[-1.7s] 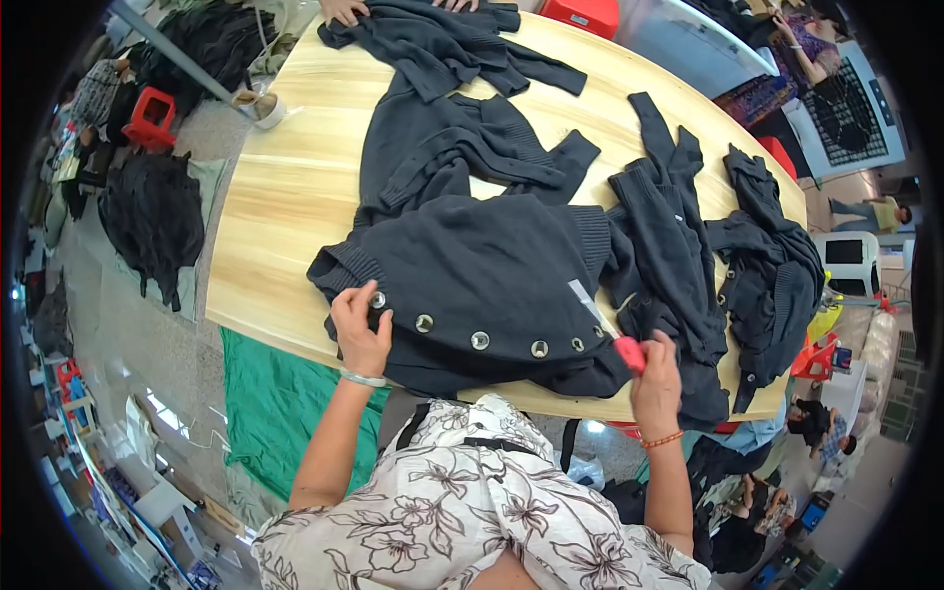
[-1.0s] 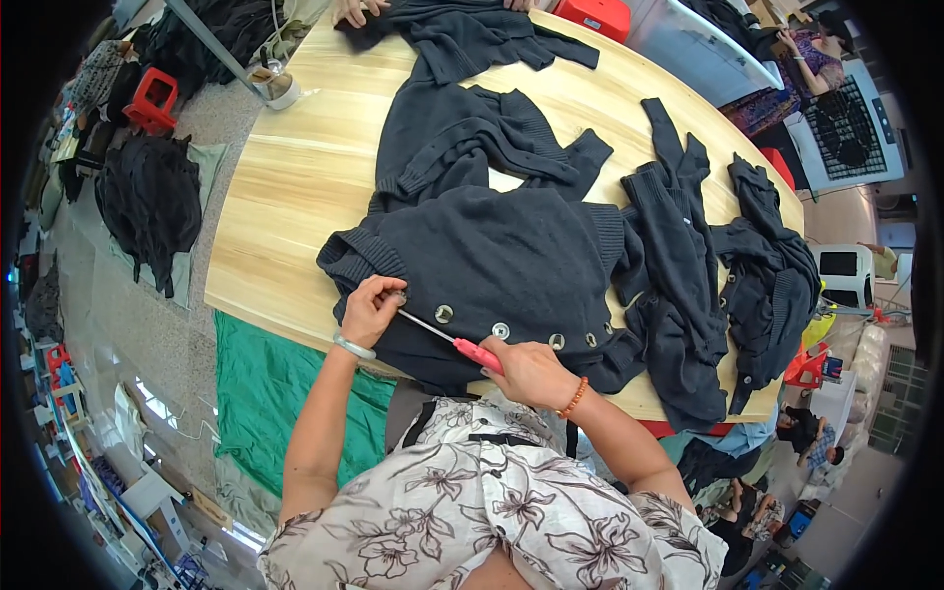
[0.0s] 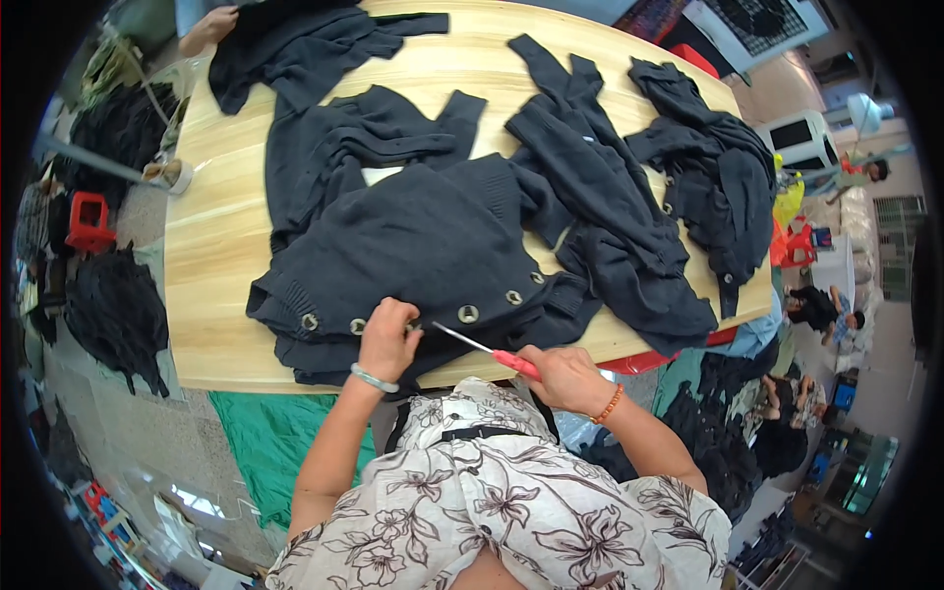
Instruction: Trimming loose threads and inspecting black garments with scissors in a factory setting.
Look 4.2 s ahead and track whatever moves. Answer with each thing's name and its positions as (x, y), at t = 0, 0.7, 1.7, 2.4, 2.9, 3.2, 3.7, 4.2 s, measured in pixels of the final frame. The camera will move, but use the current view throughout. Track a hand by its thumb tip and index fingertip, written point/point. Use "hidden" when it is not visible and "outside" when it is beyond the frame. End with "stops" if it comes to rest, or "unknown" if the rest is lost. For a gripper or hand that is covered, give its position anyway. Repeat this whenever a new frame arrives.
red-handled tool with long metal tip: (504, 357) (515, 369) (516, 353) (527, 338) (539, 336) (568, 355) (516, 269) (505, 107)
black buttoned cardigan: (413, 258) (442, 259) (445, 242) (474, 215) (443, 219) (445, 261) (400, 260) (377, 212)
left hand: (415, 333)/(413, 317) (445, 320)/(456, 307) (465, 296)/(474, 289) (497, 249)/(498, 240) (512, 247)/(507, 256) (398, 309)/(402, 274) (316, 337)/(323, 303) (248, 255)/(253, 231)
right hand: (519, 378)/(522, 359) (532, 390)/(539, 382) (529, 383)/(530, 377) (526, 367)/(529, 365) (532, 373)/(533, 372) (559, 366)/(563, 367) (524, 300)/(525, 285) (507, 137)/(518, 130)

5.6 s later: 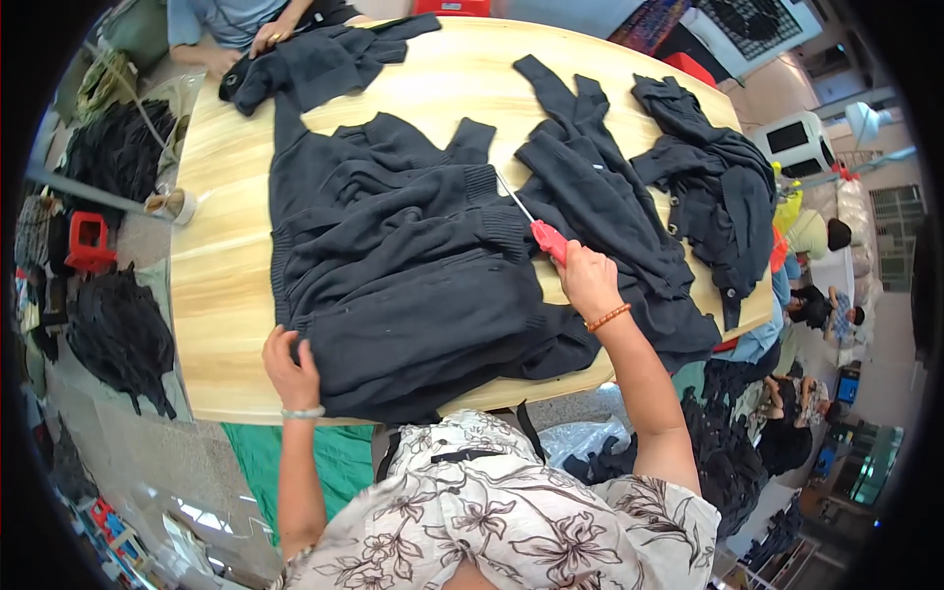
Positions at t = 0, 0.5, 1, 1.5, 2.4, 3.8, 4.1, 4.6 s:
red-handled tool with long metal tip: (543, 235) (580, 325) (467, 333) (441, 340) (402, 330) (365, 411) (391, 304) (471, 80)
black buttoned cardigan: (413, 302) (410, 292) (400, 291) (399, 299) (411, 288) (366, 273) (288, 224) (331, 28)
left hand: (305, 346)/(297, 337) (504, 335)/(502, 298) (493, 332)/(496, 293) (350, 319)/(330, 297) (309, 328)/(299, 307) (247, 317)/(258, 291) (129, 213)/(115, 182) (183, 68)/(186, 50)
right hand: (560, 260)/(573, 257) (592, 342)/(598, 332) (497, 352)/(506, 331) (469, 357)/(479, 339) (427, 348)/(441, 338) (388, 416)/(368, 394) (401, 297)/(385, 267) (462, 89)/(475, 82)

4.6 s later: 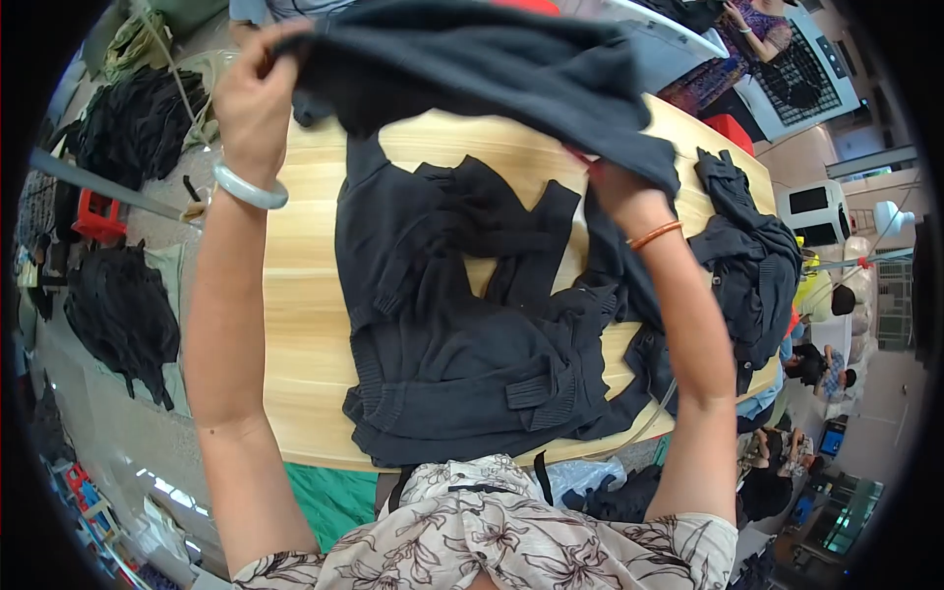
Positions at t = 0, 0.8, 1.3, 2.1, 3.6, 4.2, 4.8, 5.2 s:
red-handled tool with long metal tip: (581, 158) (531, 234) (627, 367) (519, 447) (561, 447) (592, 444) (603, 440) (621, 432)
black buttoned cardigan: (472, 74) (469, 159) stops
black buttoned cardigan: (450, 310) (457, 311) (485, 352) (474, 353) (499, 355) (503, 351) (476, 345) (469, 344)
left hand: (272, 67)/(278, 42) (359, 324)/(362, 309) (402, 439)/(408, 431) (415, 435)/(409, 428) (496, 418)/(494, 412) (538, 406)/(538, 402) (539, 391)/(544, 381) (568, 383)/(573, 373)
right hand: (572, 167)/(582, 160) (556, 268)/(559, 251) (634, 394)/(642, 378) (541, 455)/(539, 438) (578, 462)/(577, 445) (600, 462)/(602, 446) (611, 457)/(613, 445) (624, 448)/(627, 439)

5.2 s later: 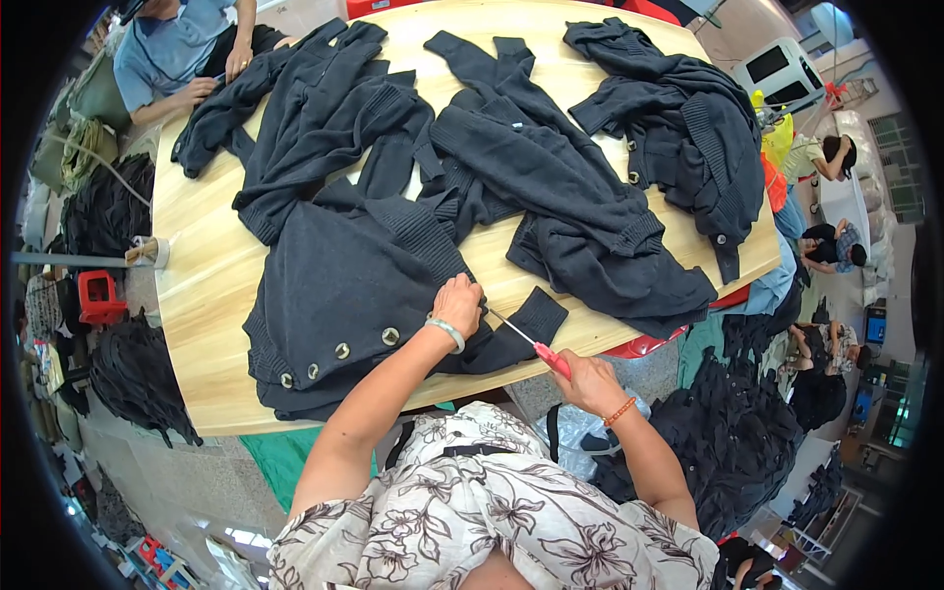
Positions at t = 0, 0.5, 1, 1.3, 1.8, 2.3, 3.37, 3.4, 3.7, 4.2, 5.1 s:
red-handled tool with long metal tip: (546, 354) (523, 306) (458, 191) (396, 164) (395, 261) (457, 202) (400, 283) (384, 294) (458, 256) (462, 291) (354, 349)
black buttoned cardigan: (354, 288) (350, 288) (325, 284) (319, 290) (339, 303) (308, 299) (340, 283) (342, 281) (335, 283) (319, 286) (324, 277)
left hand: (477, 308)/(480, 296) (356, 372)/(353, 339) (246, 334)/(245, 320) (249, 307)/(245, 295) (289, 363)/(278, 348) (236, 369)/(231, 363) (449, 276)/(444, 238) (448, 276)/(444, 238) (448, 278)/(442, 238) (380, 291)/(354, 263) (273, 293)/(222, 287)
right hand: (554, 375)/(558, 362) (514, 339)/(523, 319) (471, 233)/(467, 212) (419, 190)/(420, 173) (413, 305)/(419, 273) (478, 243)/(474, 216) (421, 299)/(433, 282) (409, 305)/(419, 288) (471, 278)/(481, 262) (468, 313)/(476, 291) (379, 355)/(365, 338)

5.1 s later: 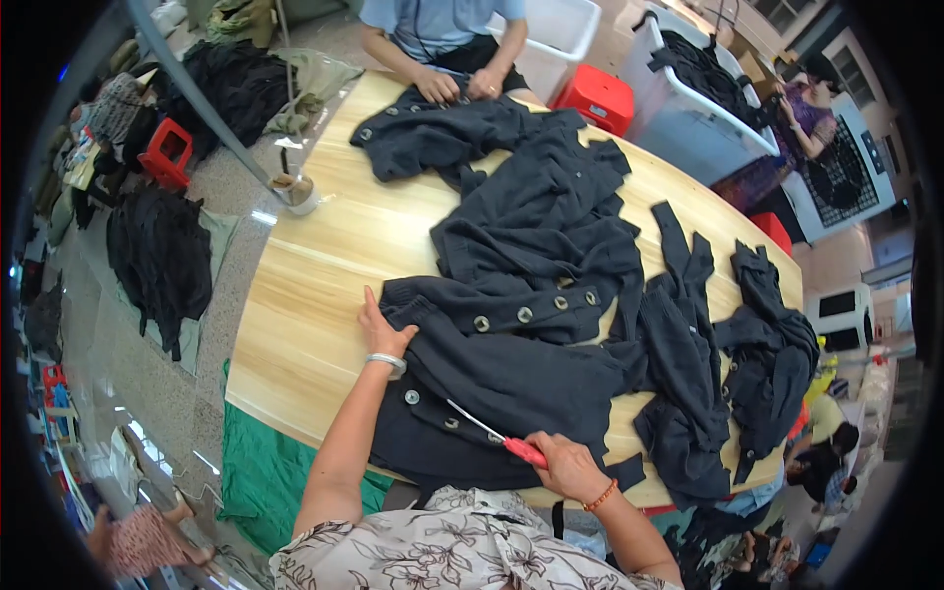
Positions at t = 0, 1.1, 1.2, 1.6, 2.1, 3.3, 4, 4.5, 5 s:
red-handled tool with long metal tip: (516, 447) (472, 337) (490, 333) (556, 318) (622, 302) (625, 441) (551, 463) (497, 448) (546, 472)
black buttoned cardigan: (501, 361) (629, 450) (671, 456) (711, 230) (598, 212) (601, 280) stops
black buttoned cardigan: (443, 440) (443, 440) (443, 440) (443, 440) (443, 440) (544, 438) (507, 426) (511, 427) (515, 434)
left hand: (419, 329)/(368, 285) (651, 516)/(663, 481) (672, 550)/(698, 524) (688, 183)/(645, 115) (466, 250)/(445, 226) (417, 398)/(408, 387) (401, 416)/(400, 405) (398, 409)/(413, 411) (455, 423)/(456, 429)
right hand: (539, 463)/(535, 444) (552, 460)/(548, 433) (578, 442)/(582, 410) (742, 254)/(751, 221) (631, 312)/(632, 302) (615, 453)/(626, 443) (562, 476)/(564, 458) (509, 467)/(513, 450) (555, 486)/(557, 468)

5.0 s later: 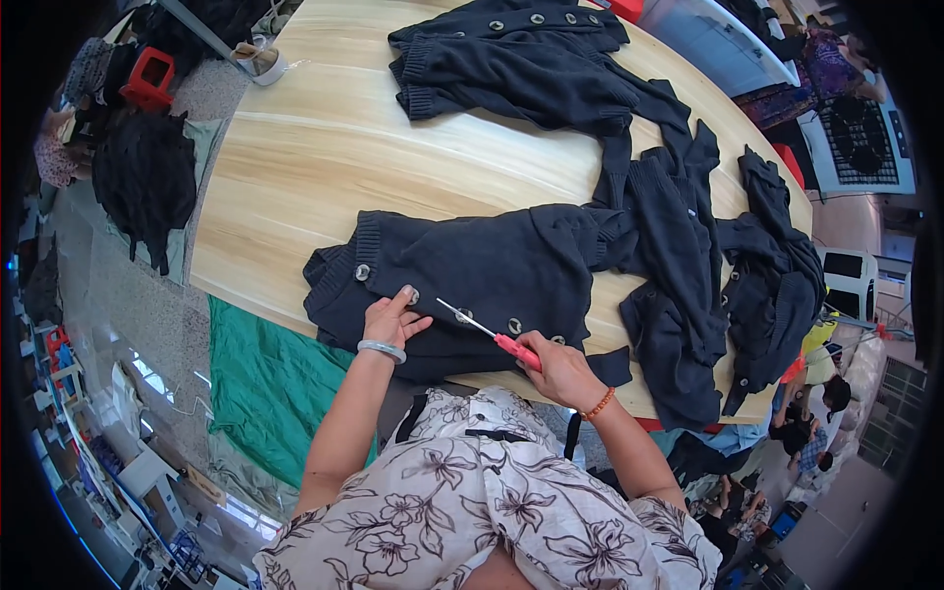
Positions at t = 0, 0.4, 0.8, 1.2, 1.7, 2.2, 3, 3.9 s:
red-handled tool with long metal tip: (509, 347) (501, 342) (542, 363) (532, 367) (566, 385) (569, 392) (560, 394) (588, 406)
left hand: (409, 286)/(412, 295) (392, 284)/(414, 292) (449, 299)/(453, 311) (433, 301)/(457, 311) (487, 309)/(494, 321) (478, 309)/(494, 325) (478, 318)/(501, 324) (511, 319)/(517, 320)
right hand: (520, 365)/(523, 343) (506, 368)/(514, 347) (546, 381)/(550, 365) (536, 389)/(546, 375) (568, 403)/(575, 393) (569, 412)/(576, 402) (562, 410)/(569, 398) (586, 424)/(594, 412)

